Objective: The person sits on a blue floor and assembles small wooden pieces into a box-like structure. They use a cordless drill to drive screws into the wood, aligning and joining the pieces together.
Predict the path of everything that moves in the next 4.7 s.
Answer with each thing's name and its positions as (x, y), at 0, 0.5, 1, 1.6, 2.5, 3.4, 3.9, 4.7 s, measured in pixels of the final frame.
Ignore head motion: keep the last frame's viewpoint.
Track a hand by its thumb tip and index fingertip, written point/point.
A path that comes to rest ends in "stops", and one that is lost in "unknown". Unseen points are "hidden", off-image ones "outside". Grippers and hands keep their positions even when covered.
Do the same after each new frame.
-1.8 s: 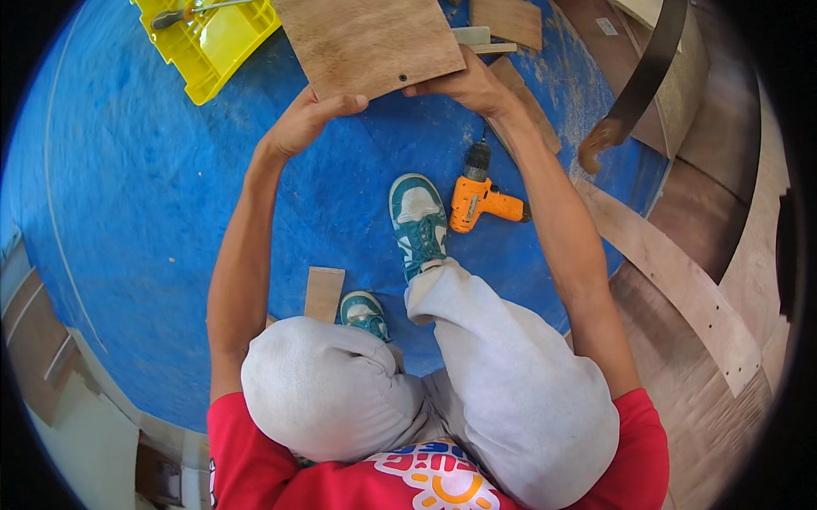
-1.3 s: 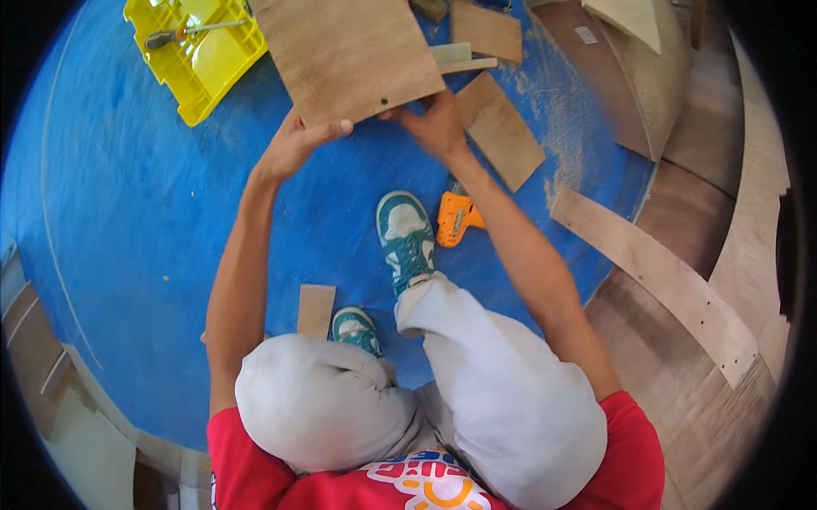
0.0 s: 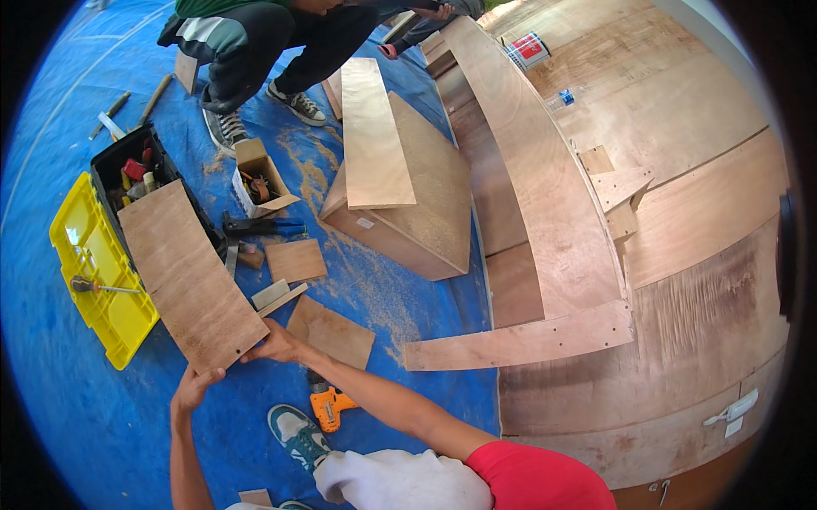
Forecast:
curved plywood panel assembly: (192, 274) (193, 278) (202, 303) (190, 284) (193, 300) (212, 317) (219, 325) (191, 303)
left hand: (220, 374)/(217, 349) (223, 371)/(219, 364) (220, 380)/(213, 364) (220, 381)/(213, 367) (232, 393)/(225, 380) (229, 391)/(220, 377) (229, 391)/(222, 378) (174, 415)/(143, 384)
right hand: (243, 363)/(231, 328) (266, 346)/(258, 331) (265, 338)/(253, 321) (265, 326)/(253, 320) (270, 333)/(256, 325) (272, 332)/(261, 325) (273, 328)/(262, 320) (279, 294)/(274, 294)

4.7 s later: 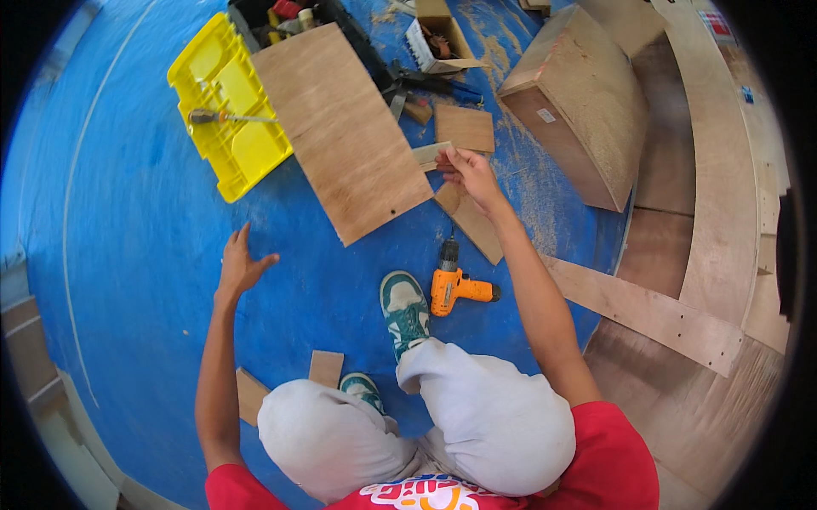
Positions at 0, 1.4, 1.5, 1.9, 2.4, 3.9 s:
orange cordless drill: (452, 284) (452, 284) (452, 284) (452, 284) (450, 286) (468, 240)
black screw: hidden hidden hidden (355, 283) (329, 225) (369, 224)
left hand: (278, 257)/(253, 219) (284, 264)/(259, 217) (283, 258)/(258, 212) (359, 287)/(358, 274) (336, 234)/(336, 225) (365, 232)/(365, 222)
right hand: (447, 152)/(438, 153) (455, 30)/(459, 32) (461, 55)/(457, 60) (377, 269)/(367, 278) (461, 308)/(468, 272) (459, 282)/(468, 261)

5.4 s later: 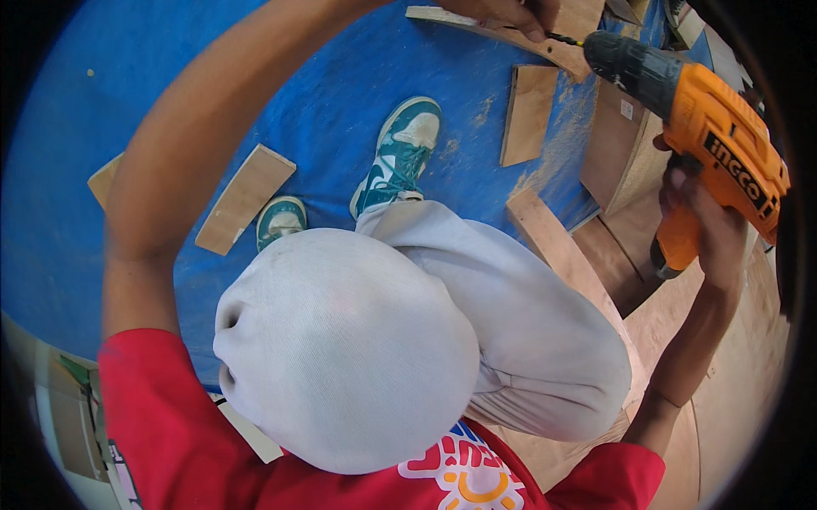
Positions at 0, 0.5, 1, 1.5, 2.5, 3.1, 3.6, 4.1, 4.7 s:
curved plywood panel assembly: (572, 25) (573, 23) (575, 21) (575, 21) (571, 25) (571, 26) (568, 21) (541, 21) (548, 14)
orange cordless drill: (709, 134) (713, 134) (712, 135) (717, 131) (721, 126) (721, 123) (717, 120) (712, 119) (714, 113)
black screw: (549, 34) (544, 34) (544, 35) (545, 32) (540, 31) (538, 33) (531, 33) (514, 33) (514, 33)
left hand: (528, 31)/(532, 27) (529, 32)/(538, 25) (523, 32)/(532, 27) (521, 31)/(529, 24) (520, 32)/(526, 24) (523, 33)/(526, 23) (524, 33)/(534, 18) (494, 29)/outside (484, 26)/(483, 11)

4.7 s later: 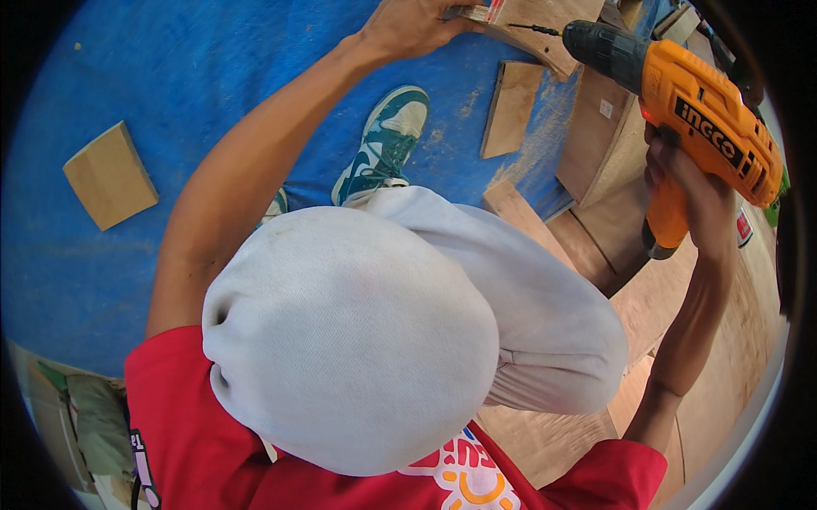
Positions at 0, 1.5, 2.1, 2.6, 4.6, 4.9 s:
curved plywood panel assembly: (543, 15) (551, 9) (555, 11) (560, 11) (569, 9) (561, 10)
orange cordless drill: (692, 108) (694, 109) (690, 118) (690, 121) (645, 119) (649, 99)
right hand: (658, 148)/(649, 129) (654, 144)/(646, 134) (649, 153)/(642, 139) (650, 154)/(640, 138) (608, 161)/(609, 129) (611, 142)/(608, 112)

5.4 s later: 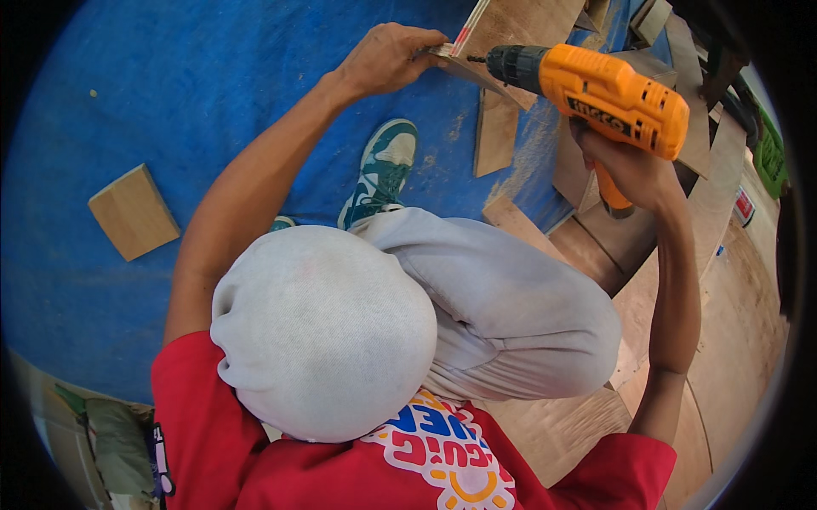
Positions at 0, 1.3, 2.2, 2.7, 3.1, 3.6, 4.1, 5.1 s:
curved plywood panel assembly: (523, 23) (507, 17) (506, 34) (493, 41) (486, 49) outside outside (469, 30)
orange cordless drill: (603, 99) (453, 183) (455, 172) stops
black screw: (468, 59) (468, 59) (473, 77) (467, 85) (467, 83) (435, 74) (454, 82) (483, 96)
left hand: (443, 62)/(450, 48) (405, 67)/(423, 53) (434, 95)/(442, 84) (430, 101)/(435, 81) (425, 97)/(439, 76) (430, 16)/(416, 8) (433, 72)/(502, 36) (540, 83)/(540, 60)
right hand: (575, 140)/(571, 117) (462, 186)/(475, 170) (546, 12)/(553, 14) (543, 6)/(555, 8) (537, 2)/(552, 2) outside (471, 75)/(509, 45) (475, 87)/(483, 51)

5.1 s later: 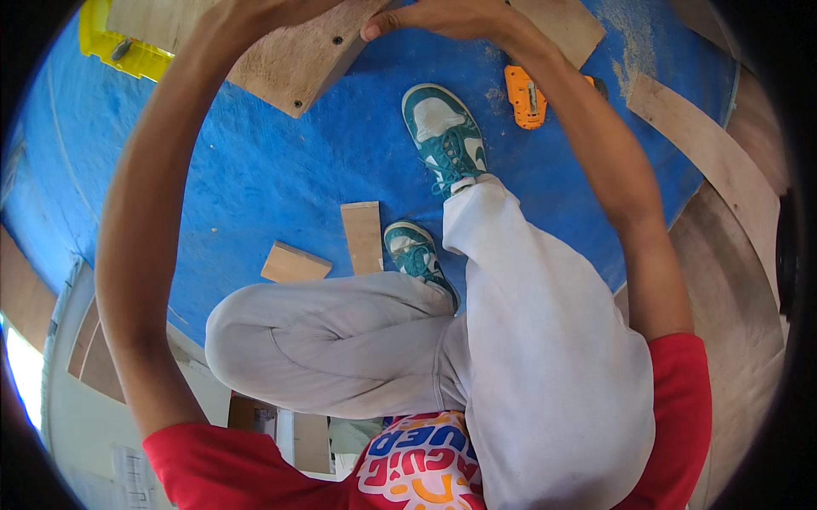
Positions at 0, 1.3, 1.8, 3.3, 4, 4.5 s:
curved plywood panel assembly: (262, 45) (235, 29) (226, 23) (182, 90) (305, 8) (315, 6)
orange cordless drill: (527, 93) (527, 93) (533, 89) (467, 82) (408, 35) (325, 125)
black screw: (297, 103) (317, 110) (329, 99) hidden (364, 67) (366, 65)
left hand: outside outside outside (316, 125)/(299, 64) (264, 22)/(267, 5) (269, 21)/(260, 5)
right hand: (365, 36)/outside (357, 51)/outside (544, 123)/(533, 56) (460, 135)/(458, 86) (490, 108)/(473, 58) (452, 178)/(421, 125)

